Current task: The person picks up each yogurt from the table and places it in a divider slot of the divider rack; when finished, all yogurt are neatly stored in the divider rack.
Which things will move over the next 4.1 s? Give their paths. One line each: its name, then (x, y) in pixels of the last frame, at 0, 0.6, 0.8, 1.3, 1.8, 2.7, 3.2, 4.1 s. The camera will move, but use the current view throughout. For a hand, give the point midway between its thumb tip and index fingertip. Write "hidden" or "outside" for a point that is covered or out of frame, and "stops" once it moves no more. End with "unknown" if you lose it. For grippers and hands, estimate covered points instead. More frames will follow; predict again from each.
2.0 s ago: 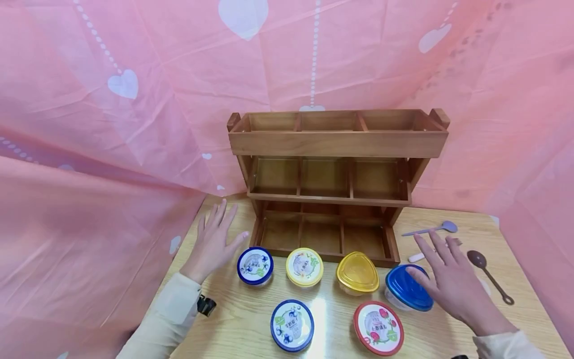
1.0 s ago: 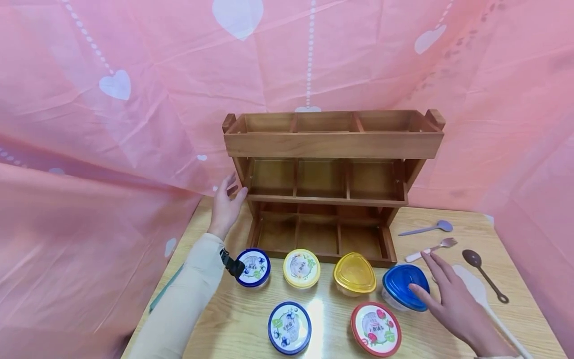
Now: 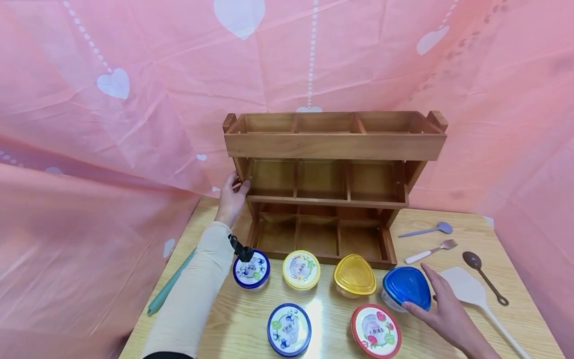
triangular yogurt cup with blue lid: (406, 289) (406, 288) (406, 288) (406, 287) (415, 281) (388, 238) (372, 232) (367, 230)
right hand: (421, 282) (418, 283) (418, 283) (417, 282) (427, 275) (401, 234) (384, 228) (378, 226)

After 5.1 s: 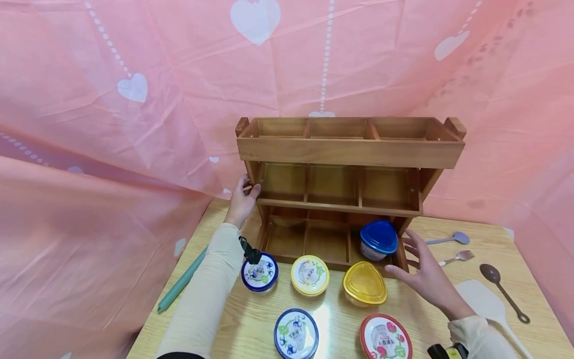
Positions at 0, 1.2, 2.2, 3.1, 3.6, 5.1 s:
triangular yogurt cup with yellow lid: (364, 284) (364, 284) (363, 283) (368, 276) (362, 257) (329, 233)
right hand: (406, 246) (383, 281) (371, 279) (374, 273) (370, 254) (340, 230)

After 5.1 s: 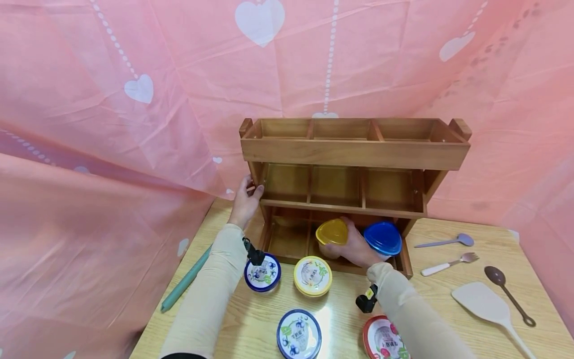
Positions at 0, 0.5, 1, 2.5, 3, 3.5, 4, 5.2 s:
round yogurt cup with red-rimmed lid: (385, 341) (385, 341) (385, 341) (385, 341) (385, 341) (388, 342) (387, 341) (356, 289)
right hand: (343, 232) (340, 231) (348, 232) (391, 301) (397, 323) (398, 333) (396, 332) (364, 287)

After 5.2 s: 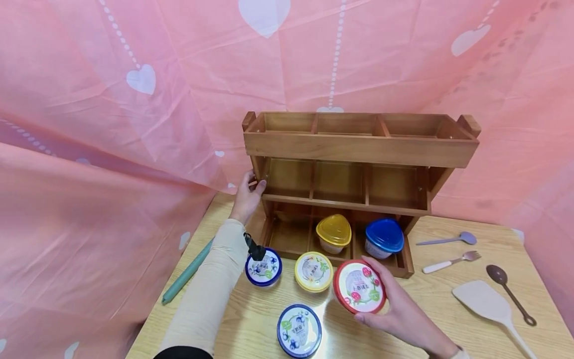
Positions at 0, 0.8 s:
round yogurt cup with red-rimmed lid: (360, 287) (303, 246)
right hand: (366, 285) (311, 245)

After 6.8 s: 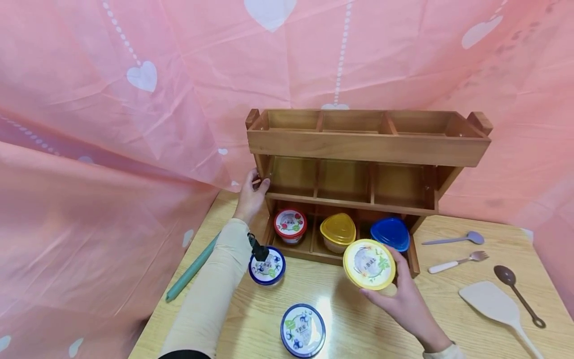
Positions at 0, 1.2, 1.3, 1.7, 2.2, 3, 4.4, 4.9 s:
round yogurt cup with yellow-rimmed lid: (369, 264) (412, 183) (412, 182) (407, 181) (407, 182) stops
right hand: (383, 266) (424, 183) (424, 181) (419, 180) (418, 182) (417, 220) (318, 320) (310, 324)

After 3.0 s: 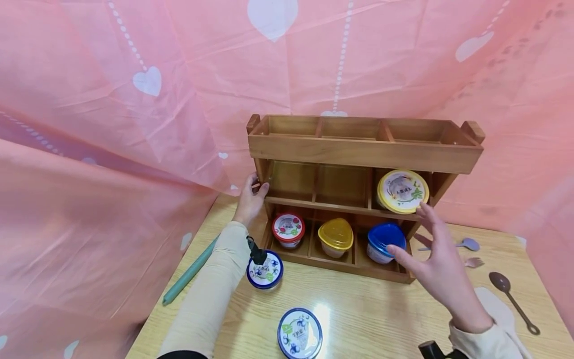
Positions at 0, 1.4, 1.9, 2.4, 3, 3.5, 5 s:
round yogurt cup with blue-rimmed lid: (300, 334) (300, 334) (299, 333) (312, 318) (329, 289) (345, 231) (339, 183)
right hand: (412, 224) (315, 323) (307, 327) (322, 313) (339, 287) (355, 231) (350, 180)

